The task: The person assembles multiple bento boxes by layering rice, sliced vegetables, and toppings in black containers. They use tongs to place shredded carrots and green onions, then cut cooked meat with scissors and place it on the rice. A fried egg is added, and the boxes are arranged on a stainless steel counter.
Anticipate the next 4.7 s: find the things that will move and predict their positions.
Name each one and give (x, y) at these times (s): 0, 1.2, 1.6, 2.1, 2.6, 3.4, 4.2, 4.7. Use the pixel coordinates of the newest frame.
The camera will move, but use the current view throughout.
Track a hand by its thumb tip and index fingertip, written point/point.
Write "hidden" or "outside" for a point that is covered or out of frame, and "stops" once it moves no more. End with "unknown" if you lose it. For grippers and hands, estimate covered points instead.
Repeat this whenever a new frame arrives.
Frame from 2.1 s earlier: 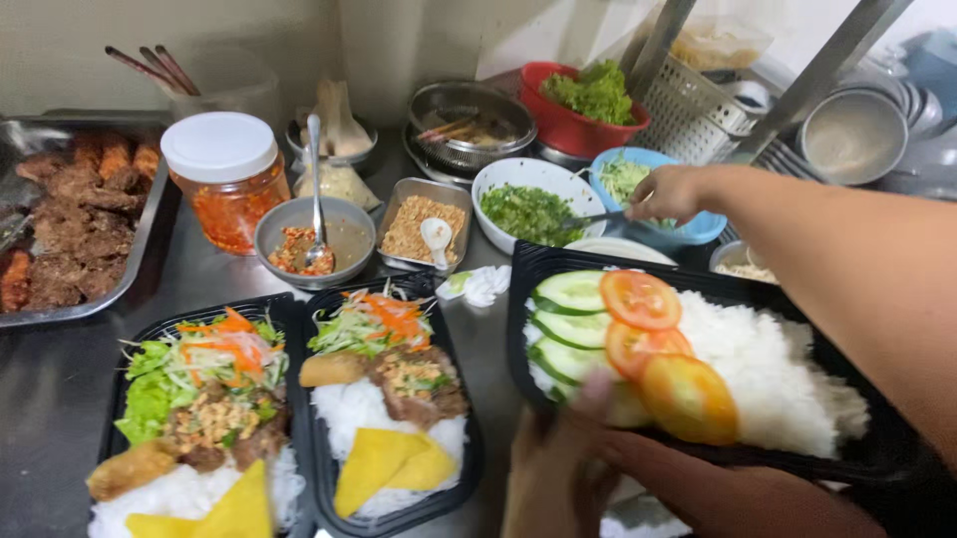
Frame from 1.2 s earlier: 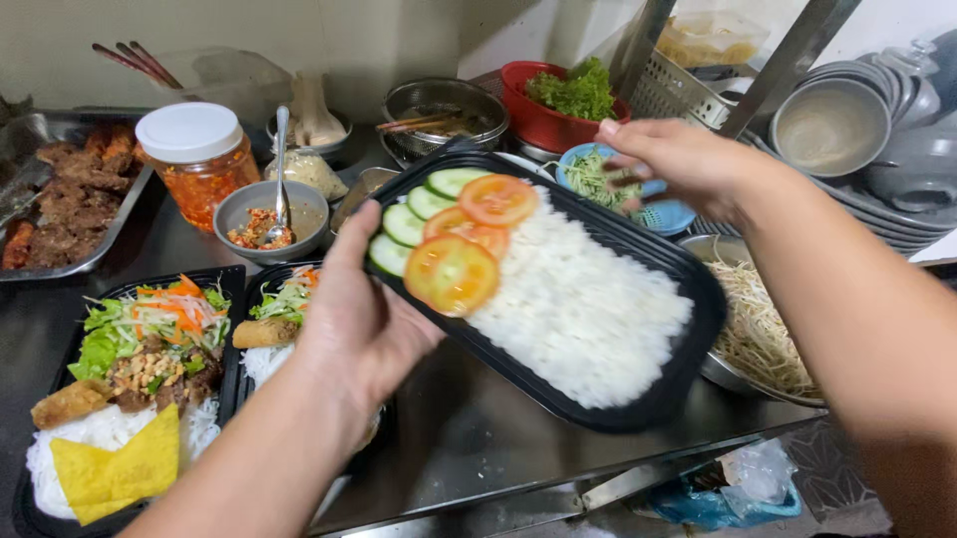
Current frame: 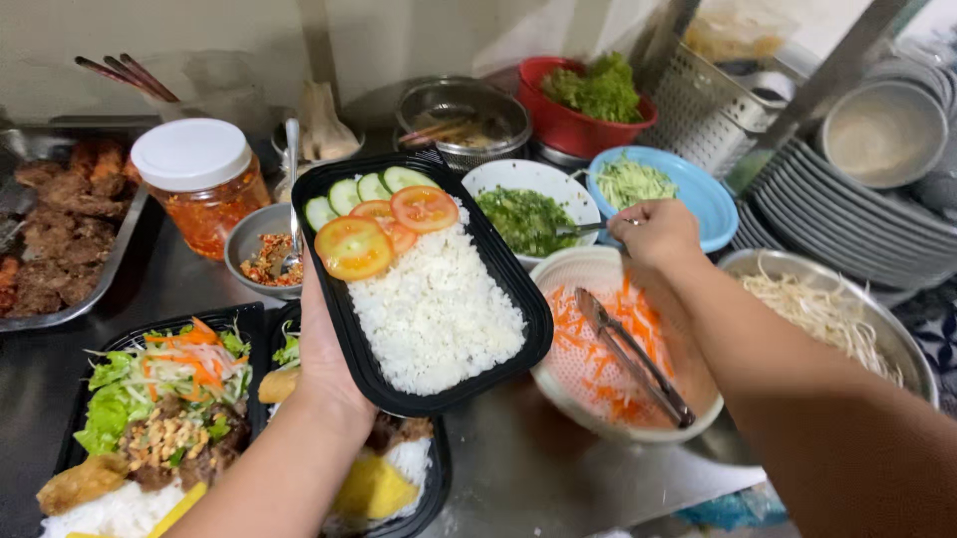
black tray of rice with cucumber and tomato: (422, 281) (434, 215) (432, 224) (412, 223) (427, 214) (441, 225) (497, 275) (516, 290)
metal spoon: (595, 227) (584, 156) (581, 161) (578, 224) (586, 162) (567, 199) (621, 252) (621, 252)
metal tongs: (634, 356) (634, 356) (634, 356) (634, 356) (634, 356) (634, 356) (634, 356) (677, 363)
spoonful of chopped green onions: hidden (440, 205) (439, 220) (423, 217) (440, 208) (445, 221) (504, 273) (524, 289)
spoonful of chopped green onions: hidden hidden hidden hidden (499, 171) (441, 244) (496, 303) (514, 321)
left hand: (313, 224)/(400, 204) (327, 169)/(409, 140) (327, 183)/(409, 157) (306, 188)/(386, 158) (328, 178)/(405, 155) (339, 184)/(422, 157) (396, 231)/(484, 207) (416, 240)/(506, 218)
right hand: (612, 223)/(622, 222) (635, 169)/(618, 152) (665, 161)/(641, 165) (619, 197)/(606, 207) (665, 151)/(644, 155) (627, 217)/(607, 202) (623, 250)/(651, 215) (646, 391)/(646, 348)

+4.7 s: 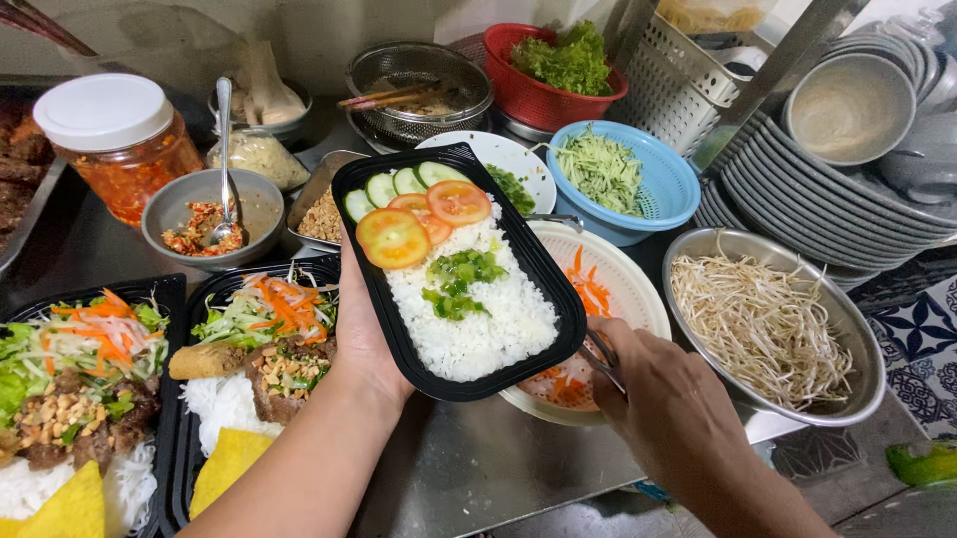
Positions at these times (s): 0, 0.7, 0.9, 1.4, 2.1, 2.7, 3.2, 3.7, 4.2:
black tray of rice with cucumber and tomato: (456, 269) (434, 268) (423, 267) (393, 261) (380, 261) (363, 264) (394, 275) (418, 293) (424, 291)
metal tongs: (595, 350) (574, 304) (577, 307) (617, 320) (575, 334) (573, 319) (568, 196) (487, 171) (499, 157)
spoonful of chopped green onions: (465, 267) (442, 266) (430, 264) (404, 260) (393, 259) (377, 263) (403, 274) (423, 288) (427, 285)
spoonful of chopped green onions: (453, 302) (428, 302) (418, 300) (392, 295) (379, 292) (363, 297) (386, 307) (403, 324) (408, 323)
bunch of shredded carrot and radish: hidden hidden hidden hidden hidden (501, 279) (488, 179) (410, 193) (407, 194)
left hand: (345, 211)/(449, 191) (319, 208)/(422, 184) (309, 212)/(410, 184) (284, 209)/(378, 181) (271, 206)/(368, 179) (253, 209)/(348, 180) (292, 201)/(399, 193) (314, 203)/(421, 203) (315, 208)/(420, 200)
right hand: (593, 379)/(598, 334) (586, 333)/(566, 280) (580, 327)/(559, 284) (634, 335)/(674, 339) (568, 354)/(634, 351) (563, 339)/(603, 340) (625, 236)/(641, 248) (499, 193)/(541, 154) (518, 189)/(558, 138)

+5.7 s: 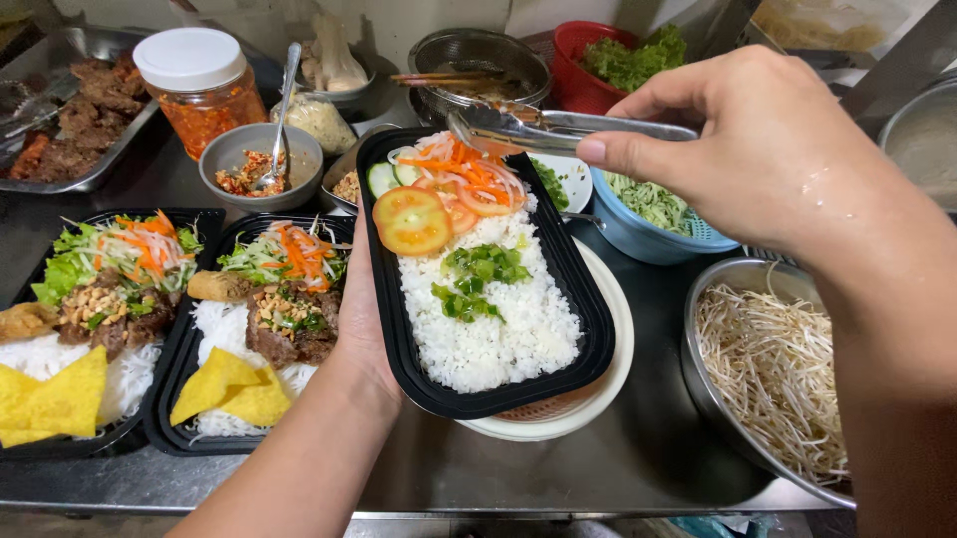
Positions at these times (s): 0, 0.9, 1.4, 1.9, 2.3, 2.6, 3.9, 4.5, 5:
black tray of rice with cucumber and tomato: (483, 273) (488, 279) (460, 263) (408, 263) (369, 255) (388, 251) (450, 270) (436, 269) (400, 255)
metal tongs: (561, 133) (559, 162) (618, 117) (648, 326) (633, 349) (614, 303) (524, 151) (645, 110) (624, 305)
spoonful of chopped green onions: (484, 266) (486, 271) (462, 258) (412, 260) (377, 253) (395, 251) (453, 267) (439, 266) (405, 252)
spoonful of chopped green onions: (467, 303) (467, 310) (442, 297) (392, 297) (356, 290) (376, 286) (430, 304) (416, 302) (381, 289)
bunch of shredded carrot and radish: (464, 170) (465, 174) (448, 160) (395, 163) (360, 159) (380, 165) (448, 177) (433, 169) (396, 153)
left hand: (367, 183)/(476, 178) (377, 189)/(483, 188) (349, 175)/(459, 176) (304, 182)/(402, 174) (272, 180)/(373, 174) (294, 182)/(384, 173) (348, 176)/(455, 182) (333, 177)/(434, 183) (301, 168)/(400, 170)
right hand: (599, 157)/(626, 133) (585, 178)/(616, 144) (665, 155)/(680, 139) (660, 358)/(688, 328) (651, 386)/(669, 320) (606, 321)/(635, 296) (556, 166)/(590, 126) (707, 147)/(707, 142) (665, 313)/(686, 334)

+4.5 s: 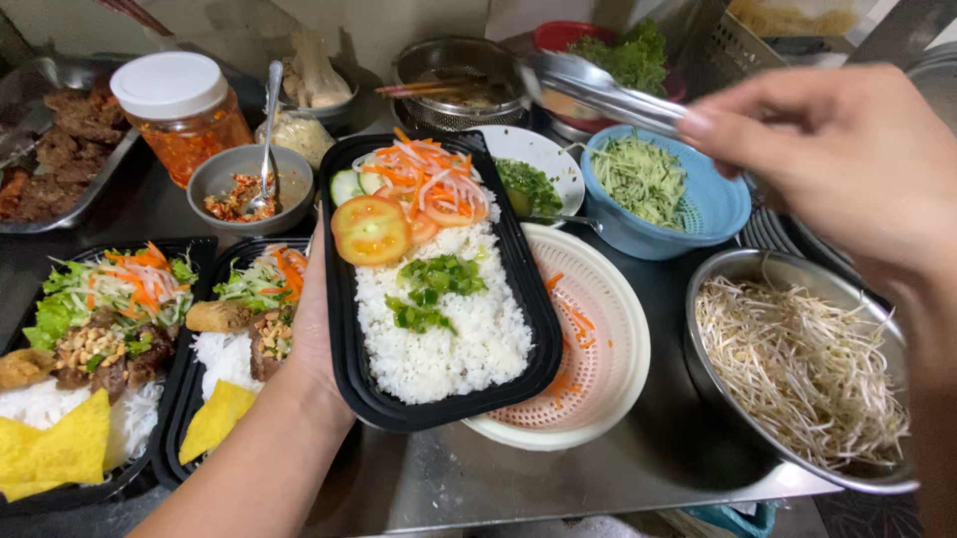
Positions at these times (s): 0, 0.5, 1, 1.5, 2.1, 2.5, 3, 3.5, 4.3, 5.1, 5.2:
black tray of rice with cucumber and tomato: (438, 279) (401, 268) (363, 278) (363, 269) (384, 261) (346, 270) (364, 388) outside outside outside outside
metal tongs: (636, 108) (627, 302) (597, 298) (593, 297) (595, 309) (577, 343) hidden hidden (449, 477) stops
spoonful of chopped green onions: (441, 276) (406, 265) (368, 272) (367, 263) (388, 255) (350, 267) (372, 382) (481, 537) outside outside outside
spoonful of chopped green onions: (420, 314) (384, 303) (347, 312) (344, 303) (360, 294) (319, 298) (329, 404) outside outside outside outside
bunch of shredded carrot and radish: (428, 179) (390, 166) (349, 176) (349, 165) (382, 151) (354, 160) (404, 257) (558, 409) (679, 511) (677, 499) (681, 500)
left hand: (329, 195)/(430, 193) (295, 188)/(395, 183) (250, 199)/(352, 189) (248, 190)/(352, 182) (280, 177)/(381, 179) (250, 165)/(353, 180) (305, 222)/(414, 266) (439, 349)/(545, 413) (547, 431)/(659, 489) (540, 421)/(671, 483) (543, 417)/(677, 488)
right hand: (700, 140)/(698, 135) (669, 307)/(691, 325) (639, 299)/(659, 295) (609, 289)/(653, 330) (597, 317)/(661, 377) (570, 358)/(662, 416) (585, 428)/(624, 386) outside outside outside outside

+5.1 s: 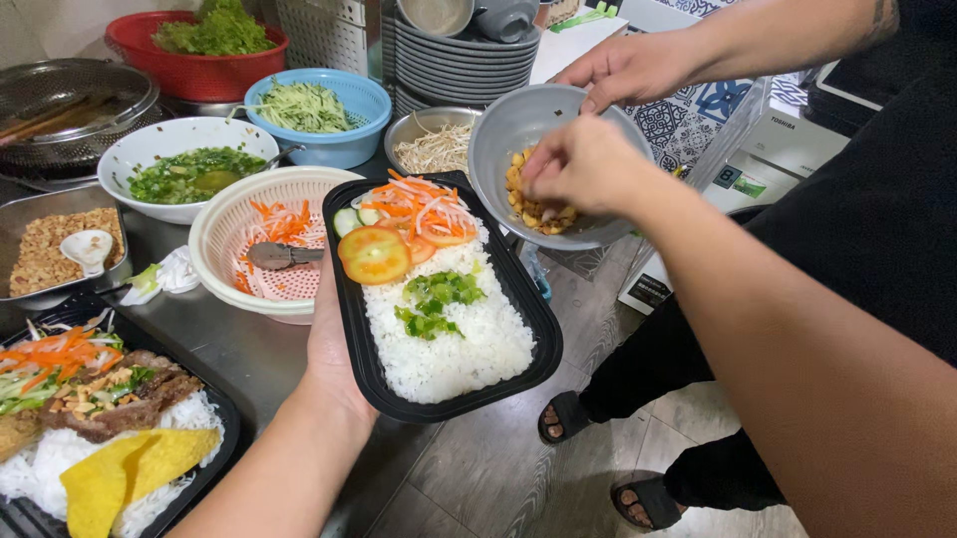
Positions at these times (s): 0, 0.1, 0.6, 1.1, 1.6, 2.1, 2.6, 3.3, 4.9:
black tray of rice with cucumber and tomato: (440, 294) (439, 290) (437, 281) (431, 282) (527, 337) outside outside outside outside
spoonful of chopped green onions: (441, 290) (440, 286) (432, 273) (434, 275) (530, 333) outside outside outside outside
spoonful of chopped green onions: (426, 323) (426, 319) (424, 303) (419, 307) (508, 366) outside outside outside outside
bunch of shredded carrot and radish: (420, 208) (421, 205) (401, 188) (407, 189) (529, 235) outside hidden outside outside
pinch of golden fried bits: hidden (533, 164) (446, 281) (431, 282) (527, 347) outside outside outside outside
left hand: (335, 227)/(416, 209) (334, 222)/(418, 205) (332, 206)/(418, 190) (330, 201)/(416, 186) (437, 229)/(537, 238) outside outside outside outside
right hand: (530, 189)/(528, 184) (531, 169)/(523, 165) (465, 272)/(442, 228) (483, 210)/(440, 176) (631, 276)/(637, 248) outside unknown

